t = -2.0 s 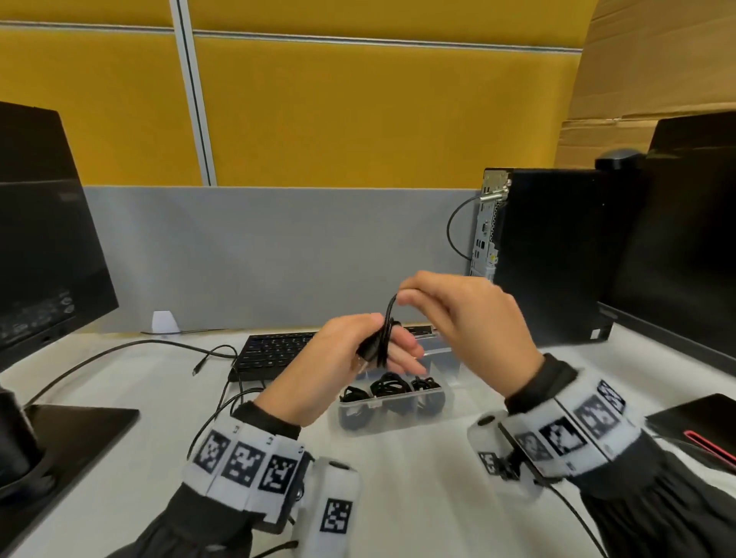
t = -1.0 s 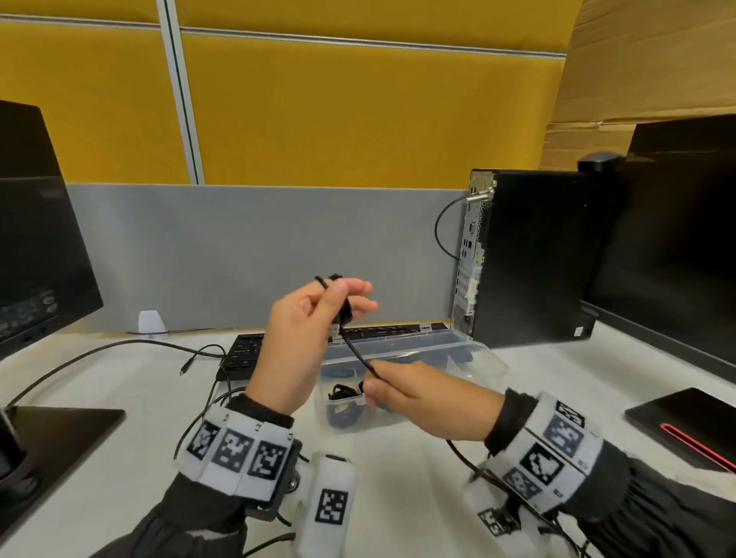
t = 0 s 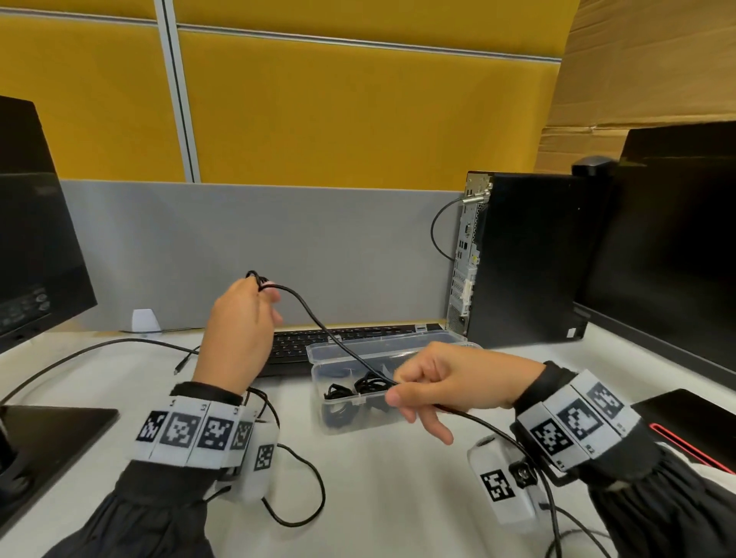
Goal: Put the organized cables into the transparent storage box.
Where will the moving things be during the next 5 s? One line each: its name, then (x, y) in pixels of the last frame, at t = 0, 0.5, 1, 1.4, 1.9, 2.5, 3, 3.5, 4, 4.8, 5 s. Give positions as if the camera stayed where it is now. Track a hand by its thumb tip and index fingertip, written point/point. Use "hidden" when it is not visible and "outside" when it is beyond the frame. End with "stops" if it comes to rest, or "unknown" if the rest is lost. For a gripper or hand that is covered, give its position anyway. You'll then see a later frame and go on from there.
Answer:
black USB cable: (262, 284) (301, 322) (279, 268) (341, 329) (281, 275) (337, 292) (364, 351) (311, 279) (351, 342) (270, 270) (331, 338)
left hand: (257, 283)/(274, 293) (312, 284)/(328, 332) (276, 257)/(292, 240) (342, 295)/(372, 334) (279, 261)/(307, 257) (322, 261)/(365, 266) (381, 306)/(389, 358) (308, 267)/(336, 266) (367, 319)/(370, 351) (280, 264)/(307, 273) (335, 284)/(364, 349)
right hand: (382, 391)/(408, 414) (418, 283)/(411, 305) (349, 404)/(337, 402) (382, 281)/(378, 286) (339, 412)/(351, 436) (346, 336)/(344, 352) (372, 285)/(381, 304) (336, 382)/(347, 399) (376, 300)/(386, 321) (332, 378)/(319, 391) (359, 274)/(352, 282)

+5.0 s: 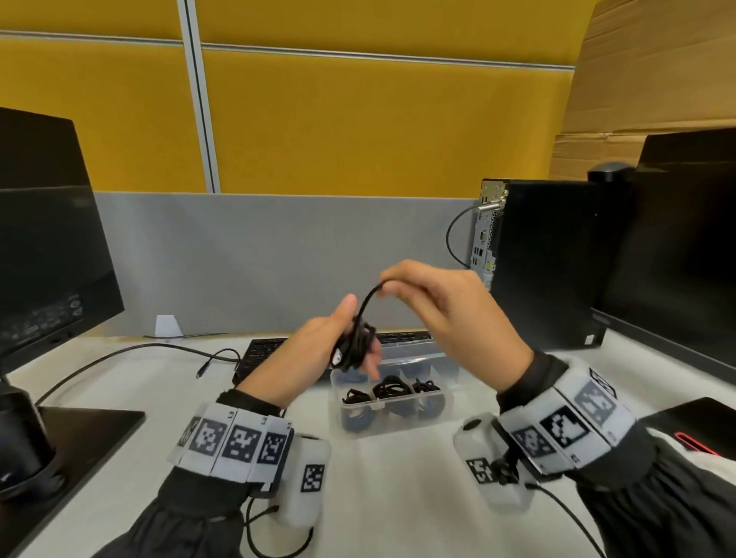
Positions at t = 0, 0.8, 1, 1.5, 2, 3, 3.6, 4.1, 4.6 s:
black USB cable: (355, 343) (349, 311) (368, 324) (372, 337) (376, 310) (358, 311) (349, 302) (410, 345) (395, 324)
left hand: (359, 290)/(386, 354) (350, 282)/(374, 292) (355, 283)/(399, 325) (360, 276)/(345, 352) (382, 300)/(393, 302) (332, 287)/(341, 313) (325, 281)/(338, 275) (396, 314)/(416, 315) (381, 292)/(394, 293)
right hand: (384, 281)/(375, 288) (381, 353)/(380, 351) (366, 344)/(379, 265) (355, 358)/(373, 324) (386, 308)/(378, 324) (360, 349)/(370, 360) (362, 375)/(355, 393) (415, 300)/(409, 309) (408, 302)/(390, 300)

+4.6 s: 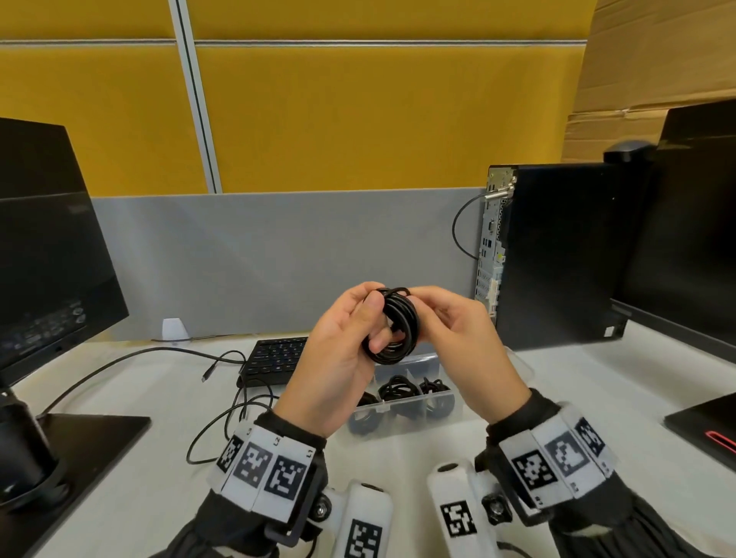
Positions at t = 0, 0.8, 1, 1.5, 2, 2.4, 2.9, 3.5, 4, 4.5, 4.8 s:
black USB cable: (393, 326) (385, 329) (382, 331) (376, 333) (381, 327) (389, 320) (367, 319) (347, 323) (348, 320) (376, 326) (368, 321)
left hand: (376, 292)/(391, 293) (370, 295)/(384, 292) (365, 299)/(383, 295) (362, 300)/(371, 299) (375, 312)/(388, 307) (377, 310)/(399, 316) (381, 307)/(383, 307) (357, 296)/(359, 300) (367, 298)/(365, 291) (397, 312)/(394, 292) (393, 312)/(397, 307)
right hand: (408, 301)/(389, 300) (399, 308)/(377, 305) (398, 312)/(380, 311) (383, 310)/(370, 313) (370, 328)/(363, 318) (389, 311)/(380, 301) (393, 307)/(401, 320) (373, 330)/(381, 362) (371, 330)/(371, 346) (385, 335)/(379, 363) (377, 320)/(358, 323)

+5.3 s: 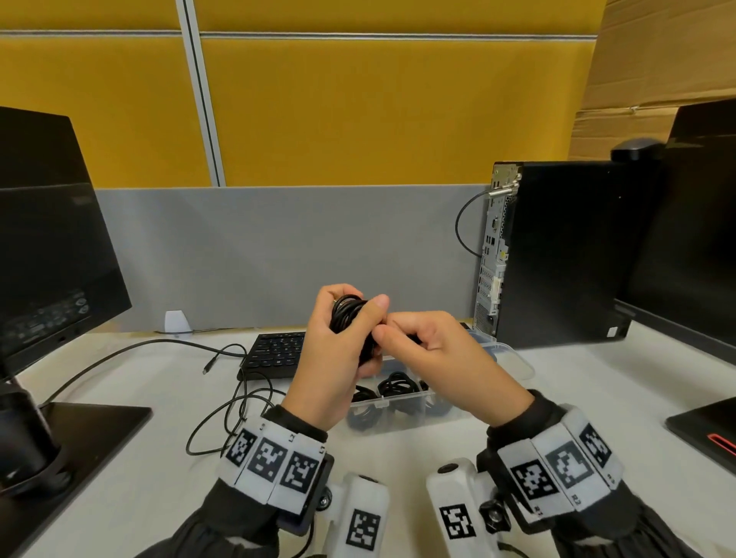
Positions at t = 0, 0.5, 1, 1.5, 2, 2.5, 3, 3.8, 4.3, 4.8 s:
black USB cable: (353, 321) (347, 317) (366, 322) (367, 325) (374, 317) (375, 310) (461, 351) hidden hidden (467, 380)
left hand: (381, 298)/(366, 296) (377, 315)/(361, 305) (369, 309)/(345, 273) (354, 303)/(362, 282) (361, 299)/(369, 280) (375, 310)/(376, 284) (427, 365)/(426, 350) (462, 379)/(462, 383) (463, 379)/(459, 384) (465, 380)/(459, 390)
right hand: (374, 327)/(392, 362) (372, 327)/(365, 336) (386, 321)/(388, 336) (385, 309)/(379, 326) (405, 300)/(395, 294) (383, 310)/(374, 297) (461, 338)/(470, 347) (465, 361)/(464, 357) (462, 365)/(463, 362) (460, 374)/(462, 375)

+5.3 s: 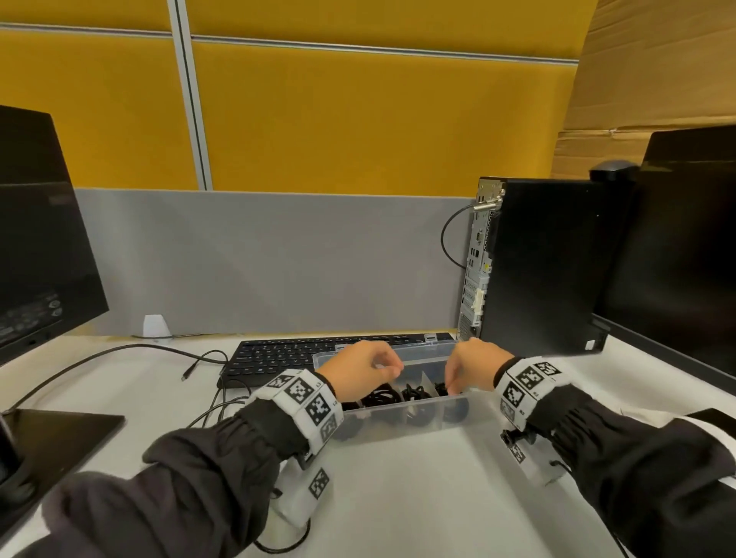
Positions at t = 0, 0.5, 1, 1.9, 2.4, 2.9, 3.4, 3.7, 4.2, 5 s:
thin black USB cable: (221, 405) (221, 405) (271, 458) (403, 311) (486, 421) (380, 478) (339, 428) (402, 321) (437, 409) (341, 370)
left hand: (399, 365)/(402, 367) (315, 359)/(316, 363) (305, 408)/(308, 408) (266, 304)/(213, 309) (299, 284)/(274, 307) (358, 405)/(338, 407) (274, 423)/(277, 434) (289, 295)/(292, 308) (357, 277)/(379, 295) (335, 264)/(356, 271)
right hand: (449, 387)/(445, 388) (357, 361)/(364, 366) (285, 458)/(289, 462) (553, 288)/(600, 332) (479, 299)/(498, 270) (351, 416)/(373, 438) (377, 389)/(384, 417) (541, 279)/(549, 313) (477, 324)/(518, 347) (342, 407)/(359, 405)

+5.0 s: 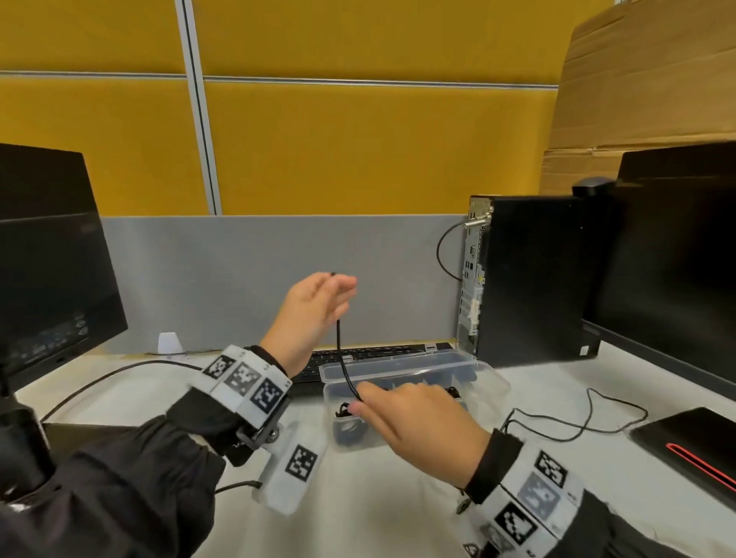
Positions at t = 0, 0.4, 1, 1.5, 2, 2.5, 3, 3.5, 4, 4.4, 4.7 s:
thin black USB cable: (347, 374) (373, 329) (368, 348) (370, 353) (368, 338) (372, 297) (372, 348) (387, 326) (377, 345) (325, 343) (318, 315)
left hand: (340, 279)/(358, 285) (374, 304)/(406, 328) (381, 311)/(390, 359) (388, 315)/(395, 371) (376, 304)/(382, 339) (366, 262)/(392, 280) (362, 360)/(325, 368) (297, 303)/(266, 331) (238, 307)/(210, 337) (304, 322)/(287, 345) (345, 326)/(321, 337)
right hand: (349, 405)/(364, 405) (398, 325)/(391, 337) (406, 325)/(409, 341) (404, 311)/(410, 330) (394, 322)/(402, 333) (358, 374)/(372, 390) (432, 335)/(451, 345) (505, 332)/(529, 346) (553, 346)/(574, 364) (344, 399)/(347, 333) (376, 295)/(389, 324)

